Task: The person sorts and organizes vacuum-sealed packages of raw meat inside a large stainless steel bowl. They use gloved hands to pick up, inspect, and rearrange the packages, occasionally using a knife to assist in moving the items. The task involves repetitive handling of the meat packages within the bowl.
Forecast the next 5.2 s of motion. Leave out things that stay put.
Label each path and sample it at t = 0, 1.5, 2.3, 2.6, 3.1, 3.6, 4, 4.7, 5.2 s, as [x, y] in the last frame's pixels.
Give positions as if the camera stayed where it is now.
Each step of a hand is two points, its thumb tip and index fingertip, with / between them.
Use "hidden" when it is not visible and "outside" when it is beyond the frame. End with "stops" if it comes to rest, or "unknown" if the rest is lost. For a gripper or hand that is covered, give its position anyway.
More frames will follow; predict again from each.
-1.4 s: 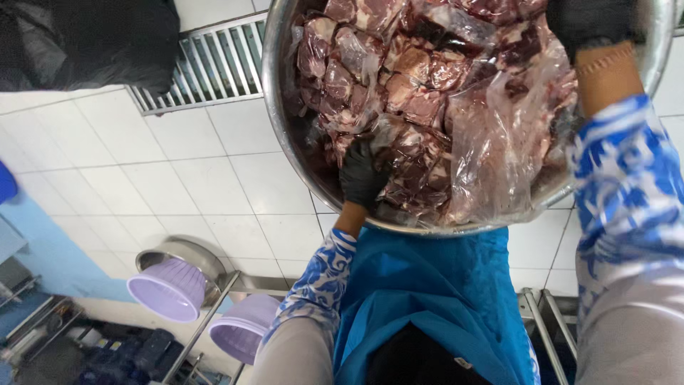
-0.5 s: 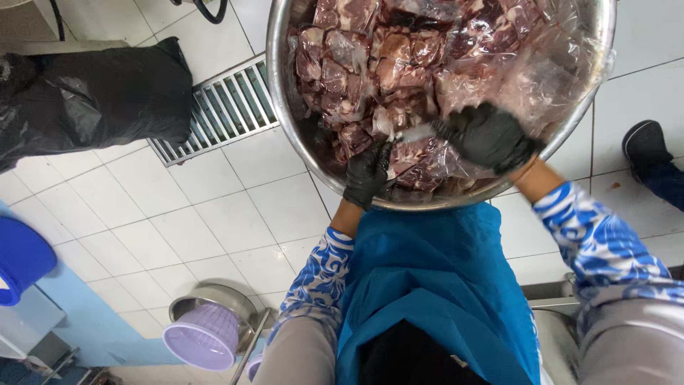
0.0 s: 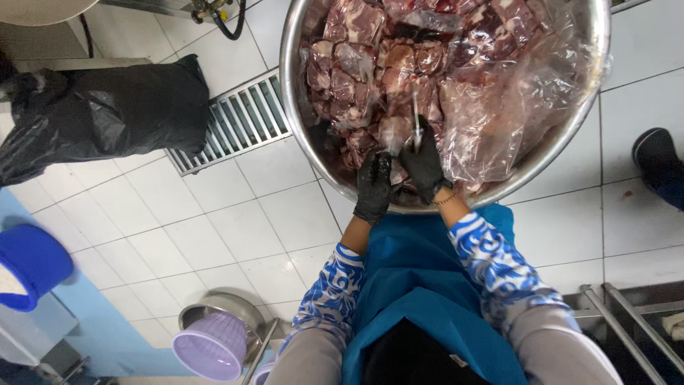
white-handled knife: [416, 120] [433, 152] [395, 162] [498, 89] [421, 151] [448, 57] [443, 97] [380, 116] [473, 140]
vacuum-sealed meat package: hidden [392, 161] [399, 151] [408, 153] [402, 148] [401, 65] hidden hidden hidden
vacuum-sealed meat package: hidden hidden hidden hidden hidden [395, 156] [395, 156] [368, 133] [410, 159]
left hand: [387, 162]/[389, 158] [358, 133]/[343, 118] [368, 147]/[371, 140] [371, 155]/[371, 143] [398, 174]/[396, 168] [356, 81]/[354, 73] [370, 114]/[356, 86] [359, 129]/[345, 101] [377, 145]/[379, 135]
right hand: [399, 148]/[419, 116] [429, 160]/[434, 150] [420, 169]/[417, 143] [493, 104]/[496, 106] [418, 165]/[423, 156] [434, 60]/[429, 54] [437, 119]/[436, 108] [377, 128]/[375, 120] [458, 142]/[463, 128]

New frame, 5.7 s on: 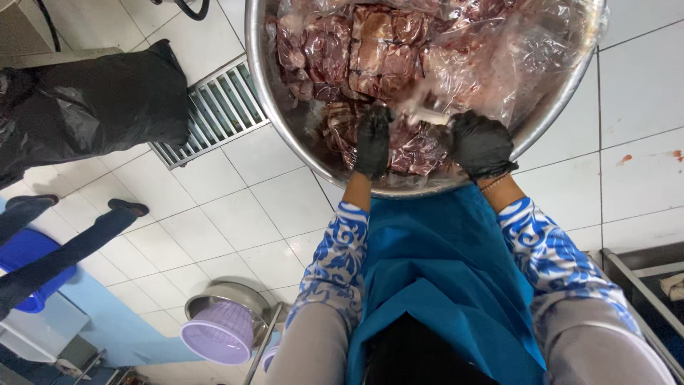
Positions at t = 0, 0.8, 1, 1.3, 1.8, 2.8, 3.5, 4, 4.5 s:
white-handled knife: [430, 115] [459, 123] [480, 93] [459, 117] [437, 142] [414, 117] [394, 96] [402, 118] [395, 130]
vacuum-sealed meat package: [411, 141] [419, 120] [421, 90] [395, 10] hidden hidden hidden hidden hidden
vacuum-sealed meat package: hidden hidden [394, 140] [394, 140] [390, 138] [384, 129] [389, 132] [380, 122] [378, 142]
left hand: [382, 121]/[386, 112] [386, 132]/[386, 126] [372, 99]/[373, 88] [347, 82]/[340, 78] [373, 153]/[347, 144] [354, 140]/[349, 126] [352, 127]/[349, 115] [370, 161]/[365, 146] [366, 158]/[361, 151]
right hand: [447, 129]/[463, 125] [448, 121]/[449, 104] [467, 92]/[463, 69] outside [432, 151]/[433, 147] [401, 130]/[400, 111] [436, 77]/[448, 71] [382, 136]/[403, 112] [404, 153]/[410, 139]

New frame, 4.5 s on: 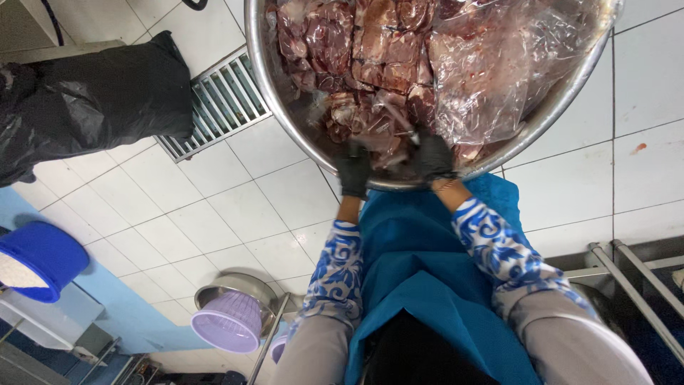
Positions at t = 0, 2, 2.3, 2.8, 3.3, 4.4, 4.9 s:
white-handled knife: [401, 121] hidden [446, 107] [409, 131] [389, 153] [415, 136] [510, 44]
vacuum-sealed meat package: [342, 112] [360, 114] [361, 118] [366, 122] [369, 118] [385, 141] [425, 35]
left hand: [371, 150]/[366, 143] [351, 127]/[336, 120] [355, 128]/[329, 116] [347, 132]/[338, 121] [356, 146]/[356, 137] [344, 153]/[344, 151] [340, 99]/[349, 86]

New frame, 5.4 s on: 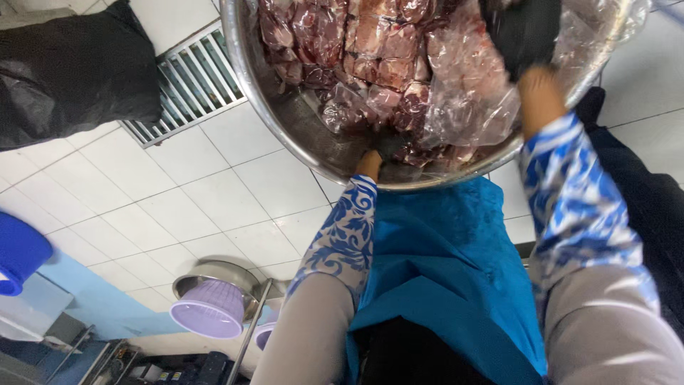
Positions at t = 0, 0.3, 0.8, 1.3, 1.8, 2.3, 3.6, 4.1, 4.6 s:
white-handled knife: [468, 114] [446, 136] [421, 134] [393, 98] [412, 122] hidden [404, 149] [594, 82] hidden
vacuum-sealed meat package: [415, 128] [419, 130] [400, 141] [408, 122] [400, 109] [401, 114] [391, 152] [473, 109] [472, 27]
vacuum-sealed meat package: [347, 109] [347, 109] [347, 109] [347, 109] [347, 109] [347, 109] [347, 109] [344, 113] [335, 103]
left hand: [398, 124]/[403, 122] [416, 144]/[422, 144] [401, 156]/[397, 140] [383, 99]/[364, 70] [367, 102]/[361, 84] [363, 112]/[365, 96] [360, 162]/[359, 145] [308, 106]/[317, 95] [333, 102]/[330, 95]
right hand: [493, 18]/outside [463, 143]/[471, 115] [424, 164]/[428, 146] [414, 105]/[418, 94] [428, 143]/[435, 136] [501, 102]/[501, 96] [417, 175]/[425, 161] [539, 118]/[535, 110] outside

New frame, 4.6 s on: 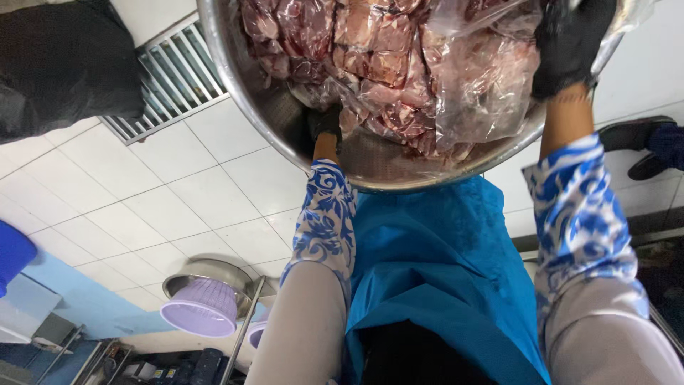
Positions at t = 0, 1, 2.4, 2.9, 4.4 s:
white-handled knife: hidden hidden [481, 85] [409, 130] hidden
vacuum-sealed meat package: [481, 13] [528, 11] stops
vacuum-sealed meat package: [333, 94] [427, 137] [435, 117] [393, 137] [340, 115]
left hand: [333, 94]/[329, 86] [394, 138]/[382, 116] [408, 117]/[407, 102] [392, 162]/[376, 157] [453, 174]/[431, 137]
right hand: outside [462, 150]/[459, 121] [481, 101]/[485, 84] [418, 156]/[419, 129] [553, 59]/[548, 37]

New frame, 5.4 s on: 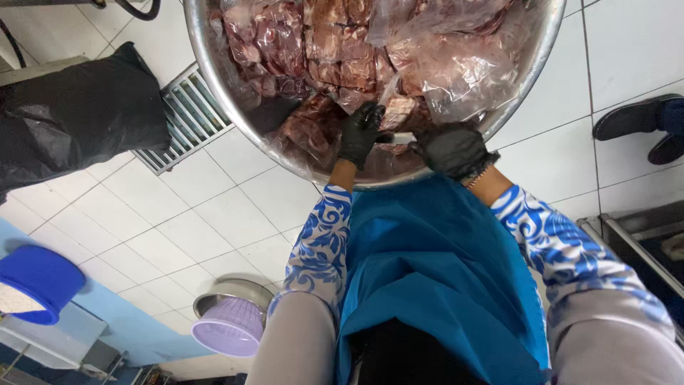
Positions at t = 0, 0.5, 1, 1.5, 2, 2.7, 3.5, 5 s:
white-handled knife: [395, 138] [422, 134] [446, 158] [396, 144] [423, 119] [491, 122] [434, 126] [415, 100]
vacuum-sealed meat package: [398, 123] [399, 133] [414, 174] [335, 164] [330, 157] stops
vacuum-sealed meat package: [361, 98] [361, 98] [361, 98] [386, 114] [384, 112] [424, 132] [369, 139] [390, 120]
left hand: [380, 116]/[380, 111] [382, 144]/[382, 139] [383, 210]/[384, 202] [303, 189]/[306, 196] [358, 194]/[354, 188] [369, 129]/[372, 119] [336, 149]/[341, 144] [369, 135]/[372, 123]
right hand: [414, 148]/[414, 132] [405, 144]/[434, 117] [443, 189]/[443, 166] [387, 142]/[395, 128] [403, 119]/[404, 126] [461, 157]/[459, 158] [415, 129]/[411, 123] [412, 119]/[421, 98]

